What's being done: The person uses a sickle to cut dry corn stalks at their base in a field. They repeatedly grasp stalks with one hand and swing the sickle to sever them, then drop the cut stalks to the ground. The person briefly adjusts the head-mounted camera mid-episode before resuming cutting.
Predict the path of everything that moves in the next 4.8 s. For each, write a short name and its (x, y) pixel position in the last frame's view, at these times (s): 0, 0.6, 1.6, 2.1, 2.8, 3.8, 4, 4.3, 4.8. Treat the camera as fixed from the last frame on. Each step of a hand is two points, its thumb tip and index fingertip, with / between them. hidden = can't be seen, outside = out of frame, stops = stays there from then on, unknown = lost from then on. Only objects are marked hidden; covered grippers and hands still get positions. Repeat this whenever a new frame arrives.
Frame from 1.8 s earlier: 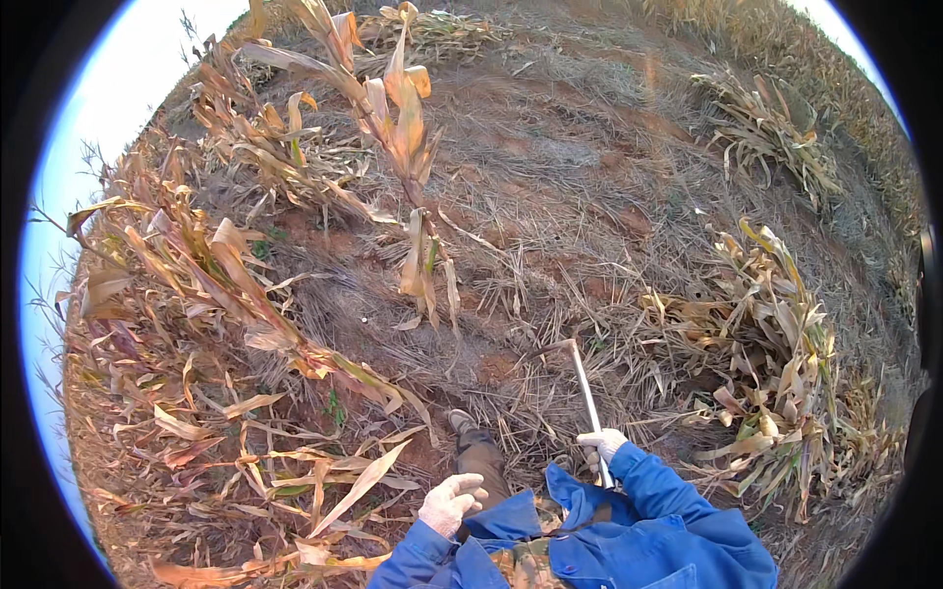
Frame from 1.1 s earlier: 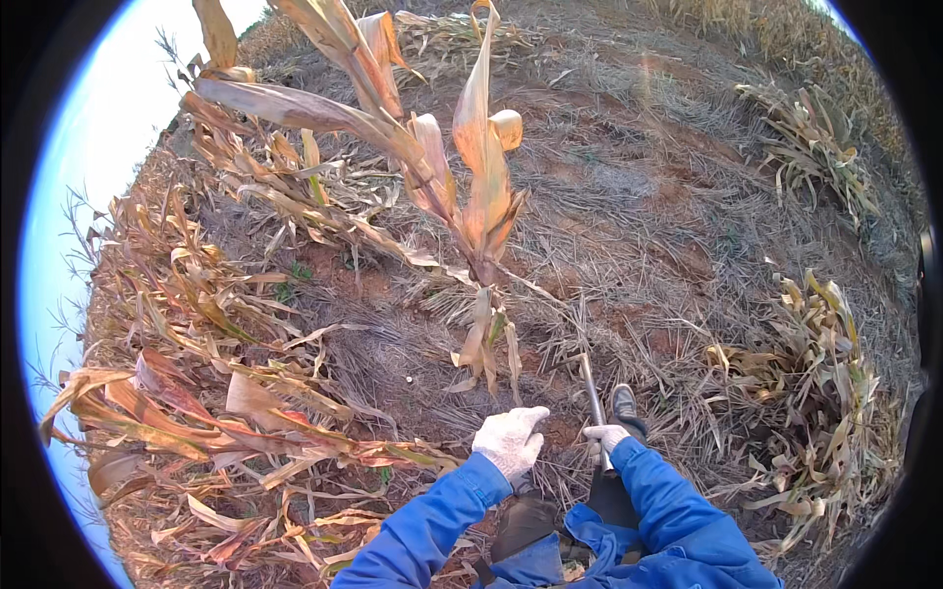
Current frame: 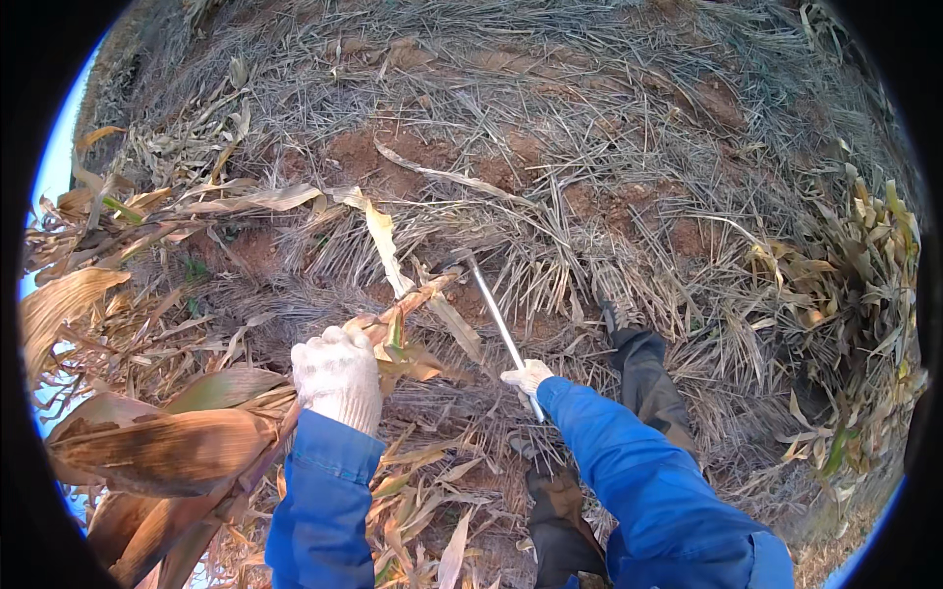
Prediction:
sickle with metal handle: (495, 317) (502, 321) (519, 249) (666, 256) (213, 171) (382, 425) (404, 410) (434, 406) (445, 404)
dry corn stalk with pale leaves: (317, 383) (330, 410) (422, 454) (486, 536) (568, 504) (576, 446) stops
dry corn stalk with reddish leaves: outside outside outside outside outside (276, 585) (306, 565) (325, 564) outside
left hand: (350, 361)/(344, 342) (344, 390)/(340, 382) (407, 459)/(387, 413) (485, 551)/(469, 528) outside (315, 545)/(304, 533) (325, 550)/(313, 541) (323, 552)/(317, 548) outside
right hand: (502, 377)/(514, 381) (502, 392)/(509, 396) (572, 348)/(586, 335) (725, 359)/(730, 346) (526, 331)/(536, 298) (439, 471)/(464, 464) (455, 443)/(466, 441) (480, 433)/(491, 424) (523, 431)/(528, 415)

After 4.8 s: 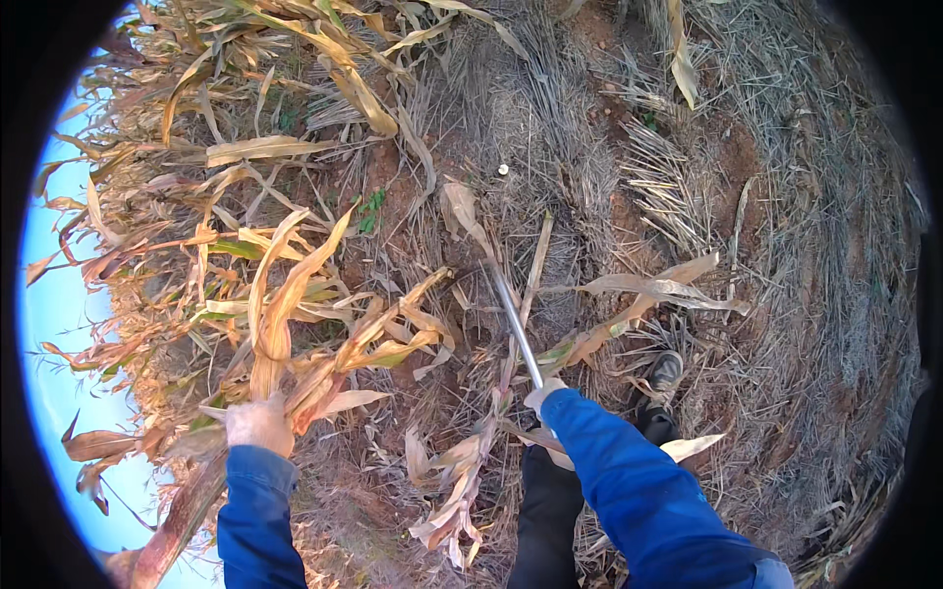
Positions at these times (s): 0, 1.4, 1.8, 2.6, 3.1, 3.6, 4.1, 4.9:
sickle with metal handle: (511, 317) (887, 298) (798, 96) (690, 21) (647, 41) (648, 40) (859, 160) hidden
dry corn stalk with reddish leaves: (262, 420) (431, 472) hidden hidden hidden hidden hidden hidden
left hand: (271, 424)/(263, 413) (437, 511)/(413, 459) (659, 85)/(597, 57) outside outside outside unknown
right hand: (534, 420)/(545, 413) (814, 425)/(810, 451) (786, 152)/(801, 181) (655, 26)/(654, 43) (635, 73)/(636, 84) (643, 81)/(640, 91) (839, 187)/(837, 203) (904, 254)/(906, 262)

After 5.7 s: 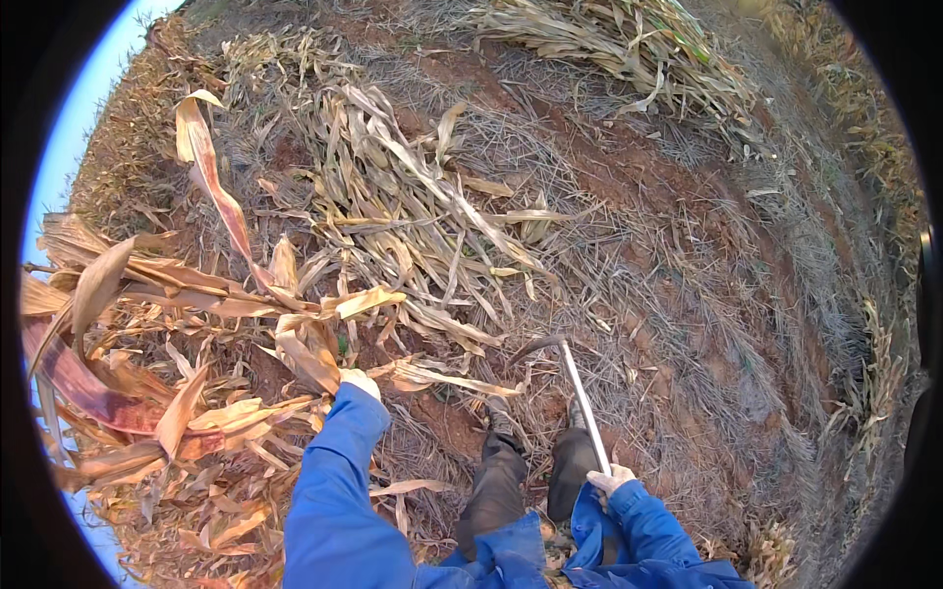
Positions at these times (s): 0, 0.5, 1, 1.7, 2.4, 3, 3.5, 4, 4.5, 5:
sickle with metal handle: (582, 398) (452, 339) (451, 364) (647, 291) (658, 377) (412, 296) (419, 324) (428, 327) (532, 227) (623, 276)
dry corn stalk with broad husk: (324, 386) (318, 435) (327, 463) (332, 355) (410, 178) (418, 187) (418, 187) (418, 187) (418, 187) hidden
dry corn stalk with long pink leaf: (228, 299) (228, 299) (228, 299) (228, 299) (228, 299) (301, 392) (317, 430) (334, 459) (331, 470) (370, 220)
left hand: (370, 390)/(364, 383) (366, 396)/(361, 391) (361, 410)/(361, 404) (433, 344)/(427, 337) (446, 228)/(450, 223) (339, 348)/(331, 344) (334, 374)/(331, 369) (340, 392)/(338, 388) (361, 437)/(360, 440) (431, 302)/(439, 277)
right hand: (590, 475)/(597, 483) (470, 393)/(482, 392) (473, 410)/(473, 407) (633, 378)/(639, 381) (621, 458)/(625, 457) (445, 356)/(459, 351) (455, 366)/(460, 364) (460, 373)/(471, 369) (559, 327)/(568, 322) (632, 364)/(640, 366)

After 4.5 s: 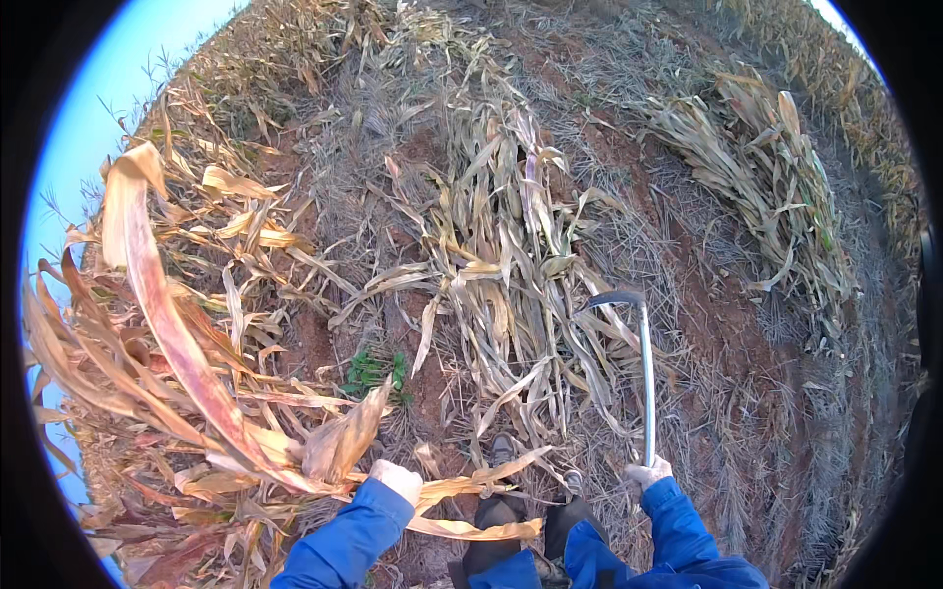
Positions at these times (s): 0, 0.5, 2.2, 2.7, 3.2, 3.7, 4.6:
sickle with metal handle: (648, 375) (692, 446) (359, 401) (364, 402) (387, 417) (372, 437) (539, 402)
dry corn stalk with long pink leaf: (346, 486) (498, 277) (472, 280) stops
dry corn stalk with red-green leaf: hidden (212, 392) (267, 403) (270, 415) (267, 439) (267, 472) (295, 407)
left hand: (410, 490)/(406, 489) (545, 414)/(562, 395) (275, 407)/(273, 406) (278, 427)/(276, 425) (287, 465)/(283, 450) (280, 493)/(282, 480) (348, 430)/(348, 424)
right hand: (627, 470)/(634, 469) (661, 518)/(665, 521) (358, 434)/(366, 441) (367, 443)/(380, 447) (393, 468)/(402, 467) (387, 469)/(400, 469) (516, 491)/(525, 489)

